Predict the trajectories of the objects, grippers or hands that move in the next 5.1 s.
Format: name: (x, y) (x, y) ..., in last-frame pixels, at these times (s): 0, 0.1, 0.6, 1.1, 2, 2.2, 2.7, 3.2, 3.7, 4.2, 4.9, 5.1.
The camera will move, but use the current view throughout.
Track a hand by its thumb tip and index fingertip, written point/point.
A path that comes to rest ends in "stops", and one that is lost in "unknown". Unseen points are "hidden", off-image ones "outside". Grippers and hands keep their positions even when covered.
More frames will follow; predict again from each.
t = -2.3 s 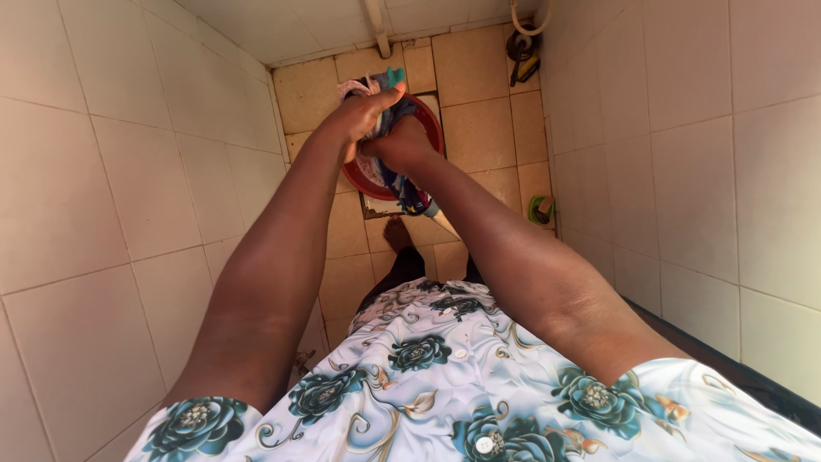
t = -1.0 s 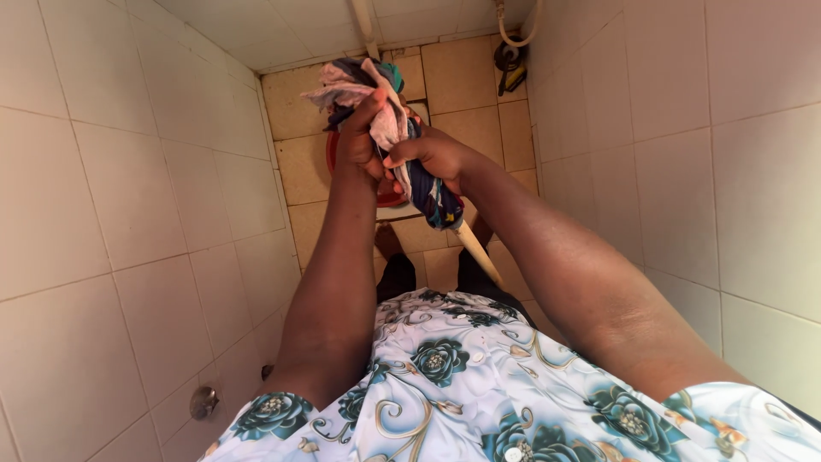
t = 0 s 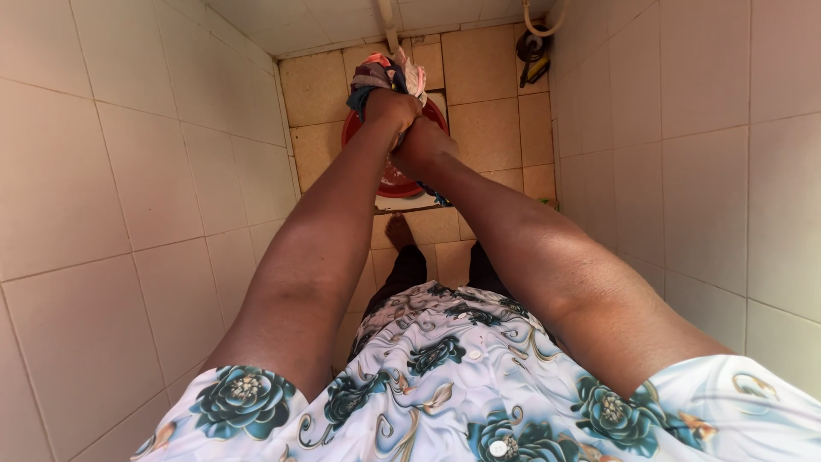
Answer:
wooden-handled rag mop: (434, 193) (430, 192) (433, 201) (440, 198) (428, 210) (429, 216) (436, 224) (441, 210) (449, 193) (448, 192) (434, 206) (429, 211)
left hand: (419, 104)/(400, 104) (418, 104)/(402, 105) (418, 108)/(404, 112) (420, 118)/(416, 118) (341, 124)/(392, 91) (349, 122)/(397, 97) (371, 92)/(424, 87) (431, 82)/(433, 88) (440, 96)/(416, 108) (428, 115)/(417, 125) (425, 94)/(414, 109) (419, 93)/(414, 98)
right hand: (387, 150)/(412, 134) (384, 149)/(415, 128) (380, 158)/(419, 122) (399, 111)/(387, 119) (412, 132)/(399, 137) (413, 133)/(400, 139) (413, 144)/(402, 151) (394, 155)/(393, 151) (395, 153)/(400, 136) (401, 150)/(414, 140) (390, 148)/(400, 144) (407, 131)/(404, 146)

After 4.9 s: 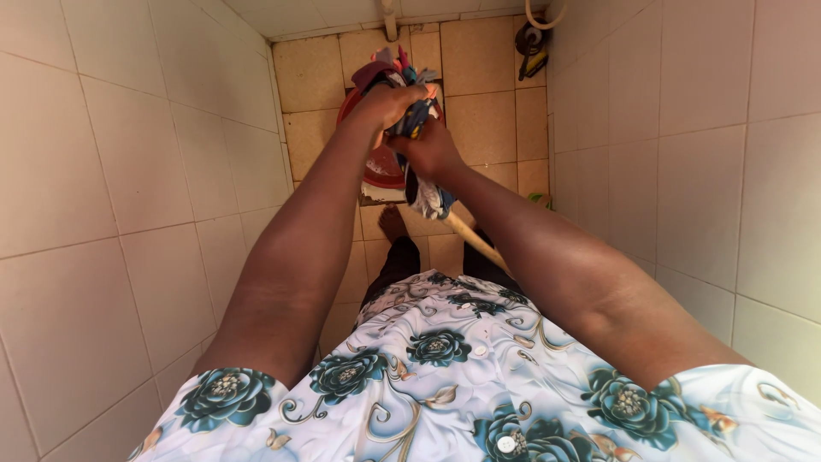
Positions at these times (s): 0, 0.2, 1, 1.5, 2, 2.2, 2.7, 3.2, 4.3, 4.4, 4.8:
wooden-handled rag mop: (430, 200) (425, 204) (422, 216) (435, 206) (444, 183) (445, 181) (436, 194) (436, 205) (439, 203) (440, 202) (428, 217)
left hand: (426, 88)/(413, 102) (420, 85)/(414, 91) (370, 68)/(443, 45) (422, 69)/(428, 75) (419, 104)/(380, 114) (421, 97)/(397, 110) (424, 99)/(403, 110) (419, 104)/(414, 113) (377, 76)/(398, 85) (349, 75)/(412, 95) (353, 48)/(423, 33)
right hand: (389, 140)/(398, 136) (407, 123)/(402, 139) (439, 94)/(398, 119) (411, 113)/(408, 127) (397, 131)/(400, 129) (394, 131)/(402, 122) (384, 144)/(430, 121) (394, 155)/(420, 128) (417, 112)/(409, 117) (426, 101)/(413, 110) (430, 103)/(401, 114)

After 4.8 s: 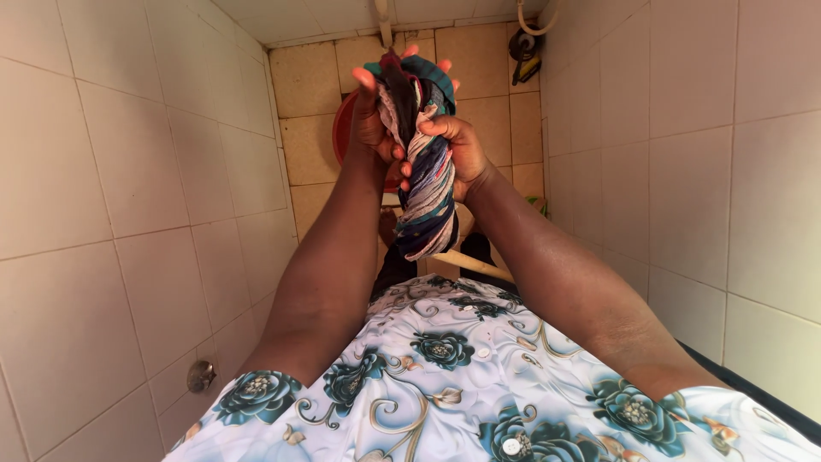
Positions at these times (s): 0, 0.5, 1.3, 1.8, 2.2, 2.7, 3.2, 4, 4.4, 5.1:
wooden-handled rag mop: (425, 231) (437, 228) (449, 212) (443, 207) (443, 217) (451, 228) (447, 242) (454, 216) (453, 210) (461, 222)
left hand: (349, 69)/(417, 53) (419, 90)/(423, 88) (414, 111)/(406, 117) (414, 102)/(399, 96) (416, 100)/(402, 98) (370, 84)/(405, 70) (415, 78)/(435, 46) (428, 94)/(426, 100) (411, 114)/(406, 120) (418, 87)/(408, 67)
right hand: (425, 120)/(397, 131) (396, 139)/(395, 153) (393, 160)/(399, 152) (393, 153)/(425, 124) (396, 161)/(404, 124) (430, 116)/(410, 135) (445, 115)/(412, 137) (403, 146)/(406, 135) (399, 155)/(428, 125) (407, 139)/(422, 127)

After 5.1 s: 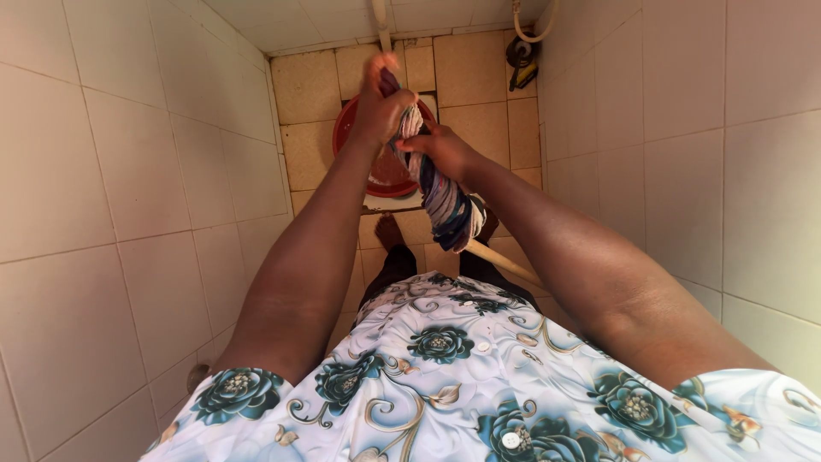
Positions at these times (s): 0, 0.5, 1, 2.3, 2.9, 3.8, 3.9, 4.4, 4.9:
wooden-handled rag mop: (454, 225) (454, 231) (455, 223) (462, 199) (455, 175) (400, 128) (392, 118) (362, 81) (362, 46)
left hand: (411, 90)/(401, 70) (395, 72)/(428, 58) (394, 76)/(396, 77) (385, 89)/(397, 98) (432, 122)/(439, 124) (338, 77)/(353, 74) (322, 81)/(339, 79) (273, 109)/(317, 95) (405, 152)/(418, 145)
right hand: (400, 141)/(415, 129) (420, 121)/(408, 152) (394, 135)/(394, 148) (408, 156)/(425, 111) (450, 80)/(447, 89) (446, 119)/(426, 151) (441, 113)/(423, 138) (391, 110)/(412, 134) (376, 64)/(391, 93)

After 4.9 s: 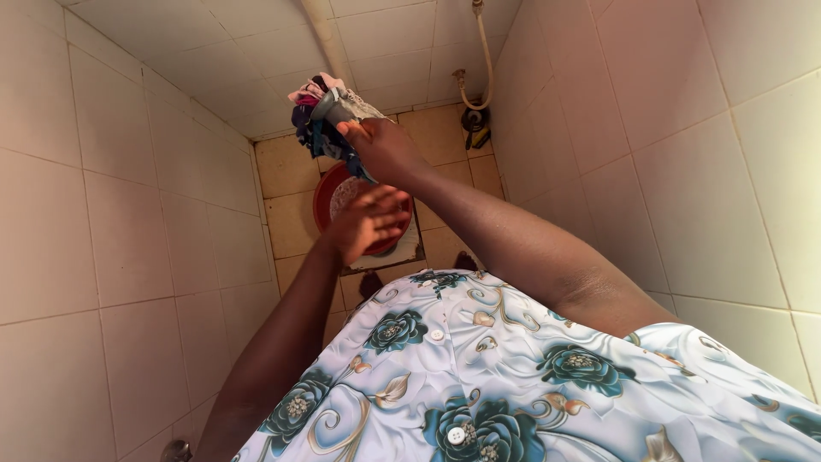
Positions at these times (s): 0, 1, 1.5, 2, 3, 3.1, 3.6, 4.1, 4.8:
wooden-handled rag mop: (328, 113) (268, 154) (260, 171) (267, 175) (267, 259) (267, 273) (308, 259) (294, 267) (289, 265)
left hand: (377, 197)/(390, 190) (286, 162)/(299, 166) (282, 171)/(290, 171) (327, 179)/(342, 184) (290, 211)/(305, 219) (282, 219)/(297, 233) (332, 182)/(333, 156) (312, 233)/(301, 240) (311, 243)/(304, 244)
right hand: (341, 126)/(359, 148) (391, 246)/(394, 235) (366, 242)/(376, 234) (371, 226)/(359, 200) (402, 193)/(414, 177) (389, 194)/(395, 182) (336, 226)/(331, 215) (320, 261)/(316, 256) (192, 244)/(213, 239)

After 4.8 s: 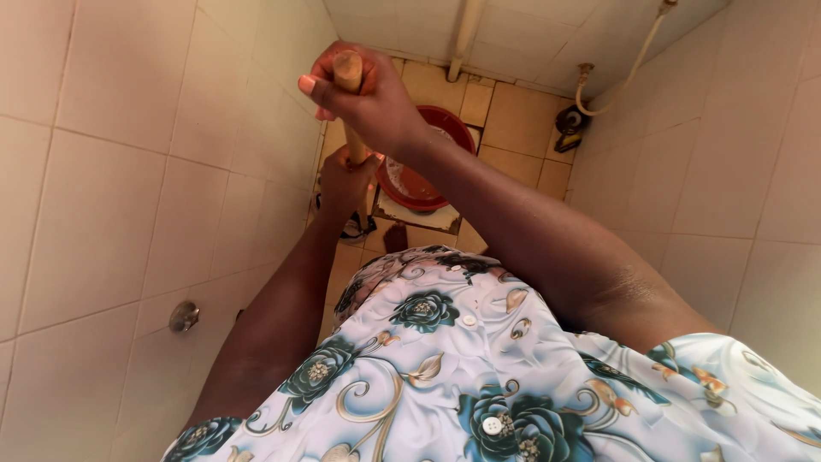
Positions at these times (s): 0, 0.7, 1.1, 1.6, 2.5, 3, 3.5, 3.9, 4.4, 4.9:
wooden-handled rag mop: (357, 160) (357, 151) (371, 132) (379, 141) (375, 97) (408, 98) (410, 127) (402, 127) (393, 80) (399, 129)
left hand: (376, 155)/(368, 154) (379, 118)/(371, 108) (391, 117)/(381, 122) (398, 145)/(386, 152) (394, 76)/(386, 72) (431, 101)/(426, 94) (430, 133)/(417, 142) (427, 122)/(411, 136) (426, 70)/(418, 71) (410, 136)/(405, 131)
right hand: (302, 85)/(317, 93) (310, 123)/(338, 134) (367, 75)/(379, 93) (394, 57)/(404, 77) (353, 99)/(370, 95) (400, 56)/(411, 70) (419, 42)/(431, 65) (408, 41)/(417, 55) (370, 75)/(399, 83) (405, 90)/(417, 102)

